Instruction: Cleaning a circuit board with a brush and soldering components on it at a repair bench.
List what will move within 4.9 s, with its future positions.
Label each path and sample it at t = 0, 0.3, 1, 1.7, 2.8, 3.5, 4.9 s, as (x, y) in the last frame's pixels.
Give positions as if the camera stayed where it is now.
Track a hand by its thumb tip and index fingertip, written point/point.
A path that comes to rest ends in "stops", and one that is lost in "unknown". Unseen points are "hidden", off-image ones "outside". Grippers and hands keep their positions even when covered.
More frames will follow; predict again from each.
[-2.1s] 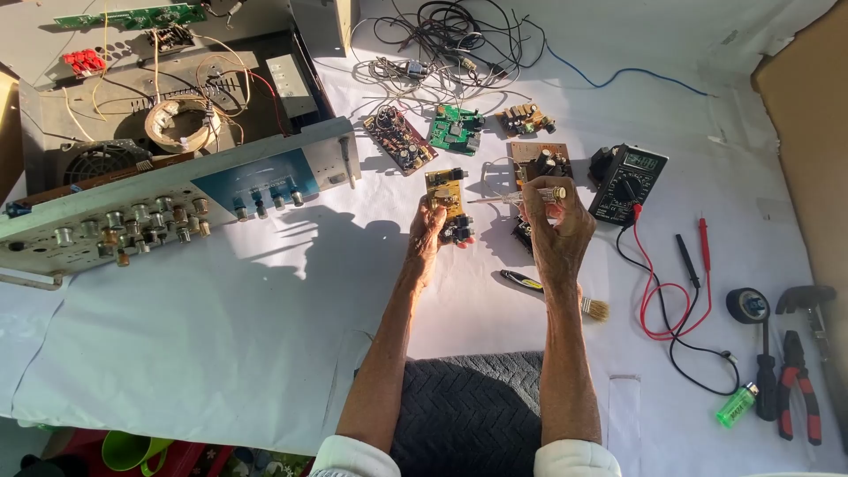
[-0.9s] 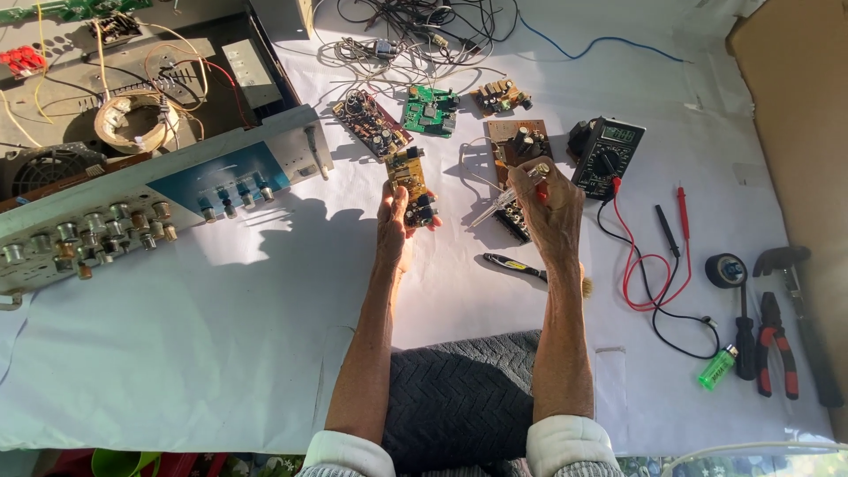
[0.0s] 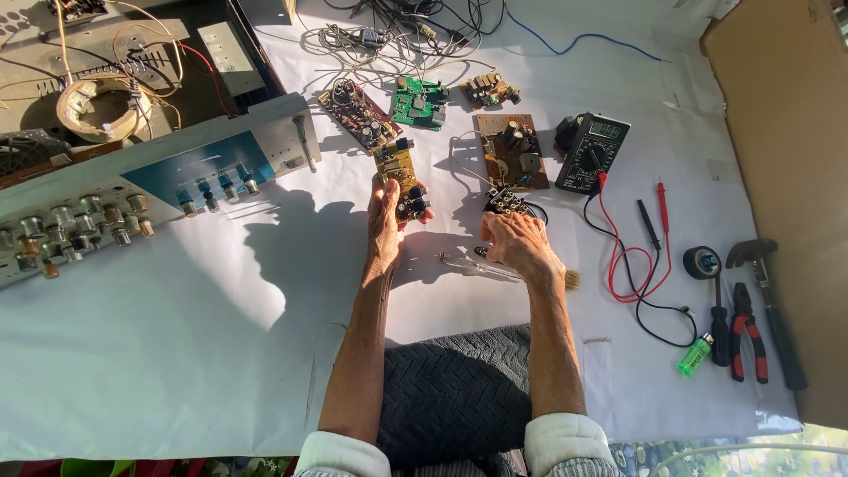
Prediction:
yellow circuit board: (401, 180) (406, 182) (410, 181) (417, 183) (427, 185) stops
black-handled paintbrush: (525, 266) (521, 273) (477, 213) (520, 179) (524, 200) (534, 231) (564, 164)
left hand: (390, 179)/(401, 169) (391, 180)/(403, 169) (386, 180)/(405, 162) (394, 182)/(418, 169) (406, 189)/(424, 168) (409, 186)/(417, 160) (409, 188)/(412, 163)
right hand: (487, 260)/(495, 241) (486, 262)/(494, 243) (486, 183)/(493, 176) (500, 180)/(498, 171) (482, 179)/(475, 175) (495, 182)/(488, 179) (504, 161)/(493, 155)

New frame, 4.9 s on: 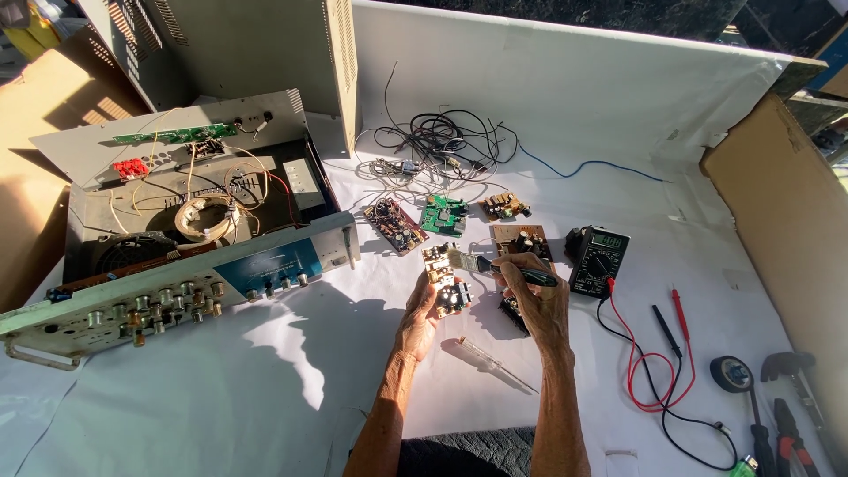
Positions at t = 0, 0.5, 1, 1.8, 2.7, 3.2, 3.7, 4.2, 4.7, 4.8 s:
yellow circuit board: (447, 278) (442, 278) (434, 276) (436, 280) (449, 283) (450, 281) (436, 275) (431, 275) (424, 274) (423, 274)
black-handled paintbrush: (504, 270) (495, 274) (483, 285) (489, 278) (485, 274) (484, 273) (490, 279) (481, 282) (475, 284) (472, 287)
left hand: (430, 285)/(435, 263) (424, 286)/(428, 264) (416, 282)/(422, 261) (416, 288)/(430, 266) (435, 292)/(439, 264) (437, 290)/(435, 263) (422, 285)/(420, 261) (416, 286)/(415, 264) (407, 281)/(416, 264) (406, 280)/(420, 262)
right hand: (504, 265)/(496, 260) (492, 275)/(490, 269) (476, 294)/(476, 286) (484, 283)/(484, 277) (483, 270)/(479, 270) (483, 267)/(476, 269) (489, 274)/(483, 278) (476, 280)/(473, 280) (470, 284)/(467, 283) (467, 286)/(465, 286)

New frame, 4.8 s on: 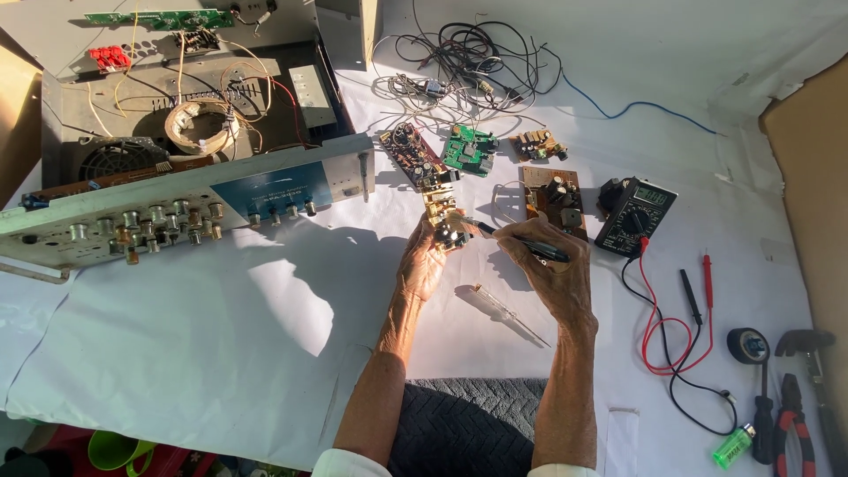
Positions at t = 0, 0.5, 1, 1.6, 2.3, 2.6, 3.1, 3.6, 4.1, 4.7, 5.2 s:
black-handled paintbrush: (507, 237) (499, 241) (511, 238) (499, 248) (496, 241) (494, 247) (511, 237) (508, 241) (490, 249) (531, 230) (513, 228)
left hand: (425, 219)/(441, 201) (425, 221)/(444, 202) (427, 221)/(442, 202) (429, 223)/(449, 204) (429, 223)/(445, 203) (426, 220)/(443, 202) (421, 222)/(433, 203) (425, 221)/(424, 197) (424, 218)/(418, 195) (431, 224)/(433, 201) (437, 229)/(432, 201)
right hand: (503, 235)/(499, 236) (495, 243)/(491, 240) (505, 238)/(501, 235) (490, 255)/(487, 250) (491, 245)/(488, 241) (486, 252)/(484, 251) (504, 236)/(502, 236) (501, 232)/(500, 241) (479, 243)/(479, 249) (531, 220)/(522, 222) (502, 228)/(504, 224)

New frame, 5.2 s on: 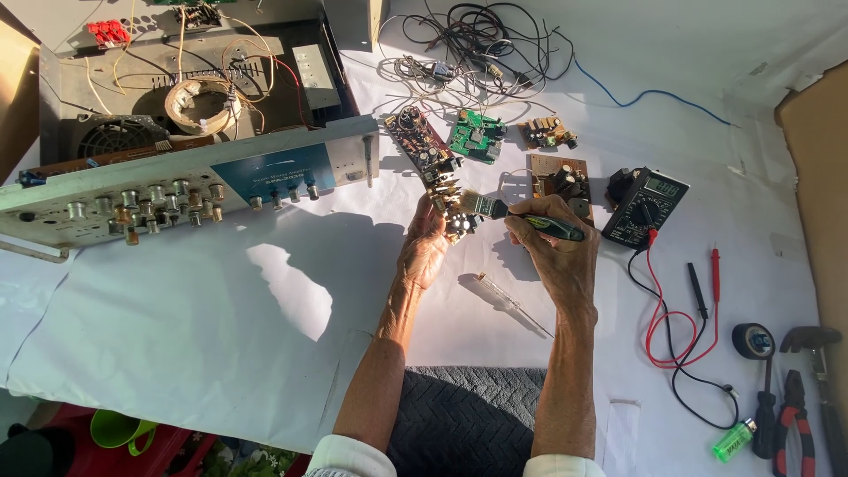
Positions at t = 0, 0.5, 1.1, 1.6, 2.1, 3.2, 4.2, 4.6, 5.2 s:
black-handled paintbrush: (521, 216) (508, 218) (522, 218) (517, 218) (510, 223) (518, 212) (516, 210) (531, 204) (547, 198)
left hand: (442, 216)/(437, 187) (447, 217)/(440, 185) (446, 213)/(443, 181) (437, 216)/(437, 189) (439, 214)/(440, 187) (464, 224)/(455, 200) (466, 223)/(453, 197) (466, 224)/(455, 197) (457, 215)/(454, 196)
right hand: (510, 216)/(512, 212) (500, 211)/(503, 213) (516, 204)/(515, 216) (509, 213)/(508, 221) (497, 222)/(496, 223) (511, 206)/(507, 211) (514, 201)/(508, 207) (536, 193)/(527, 197) (554, 195)/(543, 192)

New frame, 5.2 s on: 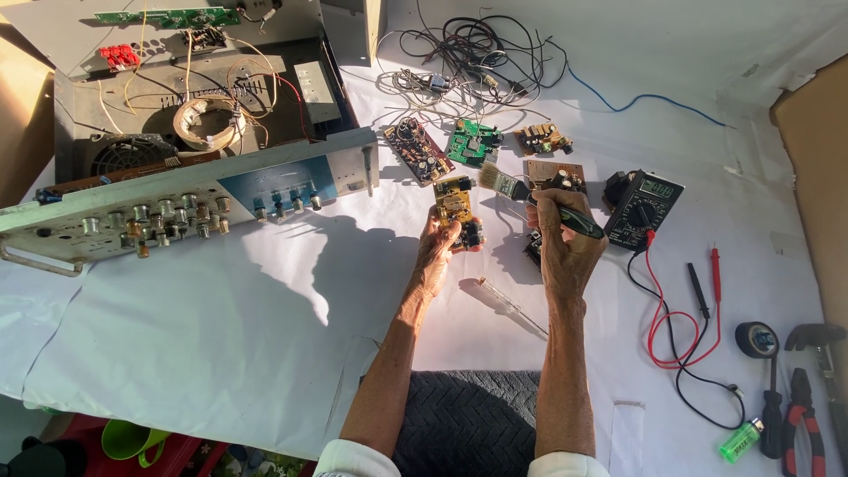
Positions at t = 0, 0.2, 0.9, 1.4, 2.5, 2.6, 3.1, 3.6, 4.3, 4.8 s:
black-handled paintbrush: (539, 201) (520, 205) (507, 207) (507, 207) (516, 205) (516, 205) (509, 208) (511, 202) (519, 207) (512, 206)
left hand: (455, 221)/(451, 203) (460, 222)/(453, 200) (462, 222)/(454, 197) (463, 224)/(455, 196) (472, 233)/(456, 198) stops
right hand: (546, 198)/(536, 196) (526, 202)/(516, 197) (507, 203)/(499, 202) (506, 202)/(500, 200) (516, 202)/(509, 198) (514, 203)/(507, 198) (505, 201)/(499, 199) (514, 202)/(506, 198) (527, 203)/(514, 202) (516, 202)/(504, 200)

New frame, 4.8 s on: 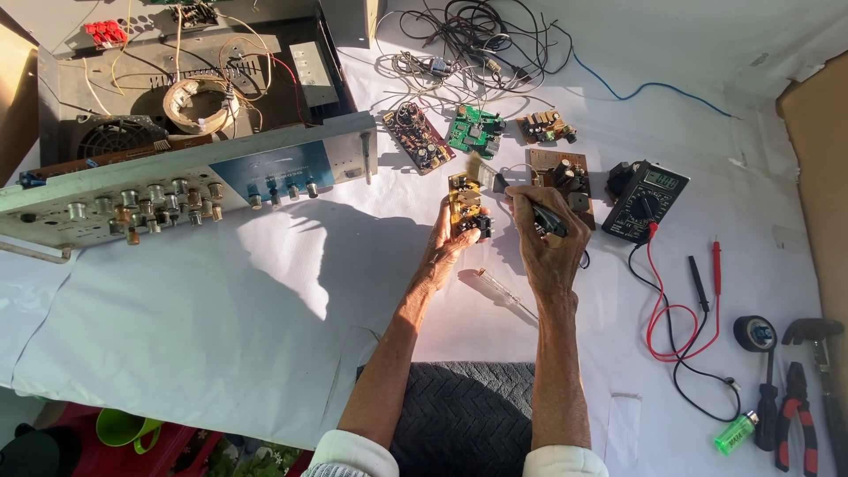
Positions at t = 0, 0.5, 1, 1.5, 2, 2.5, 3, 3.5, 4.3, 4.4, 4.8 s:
yellow circuit board: (468, 207) (465, 205) (459, 205) (459, 203) (453, 200) (442, 199) stops
black-handled paintbrush: (515, 196) (503, 203) (520, 208) (499, 220) (484, 221) (518, 202) (512, 198) (524, 194) (534, 198) (532, 199) (528, 204)
left hand: (477, 228)/(467, 192) (475, 229)/(464, 193) (470, 225)/(456, 192) (468, 225)/(454, 194) (465, 222)/(444, 186) (456, 216)/(432, 183) (457, 217)/(438, 184) (457, 222)/(443, 188) stops
right hand: (520, 192)/(508, 190) (507, 196)/(496, 197) (519, 206)/(519, 201) (497, 225)/(493, 218) (483, 225)/(477, 222) (517, 192)/(517, 198) (513, 189)/(512, 190) (529, 186)/(526, 189) (540, 188)/(533, 191) (537, 188)/(531, 195) (530, 193)/(527, 196)

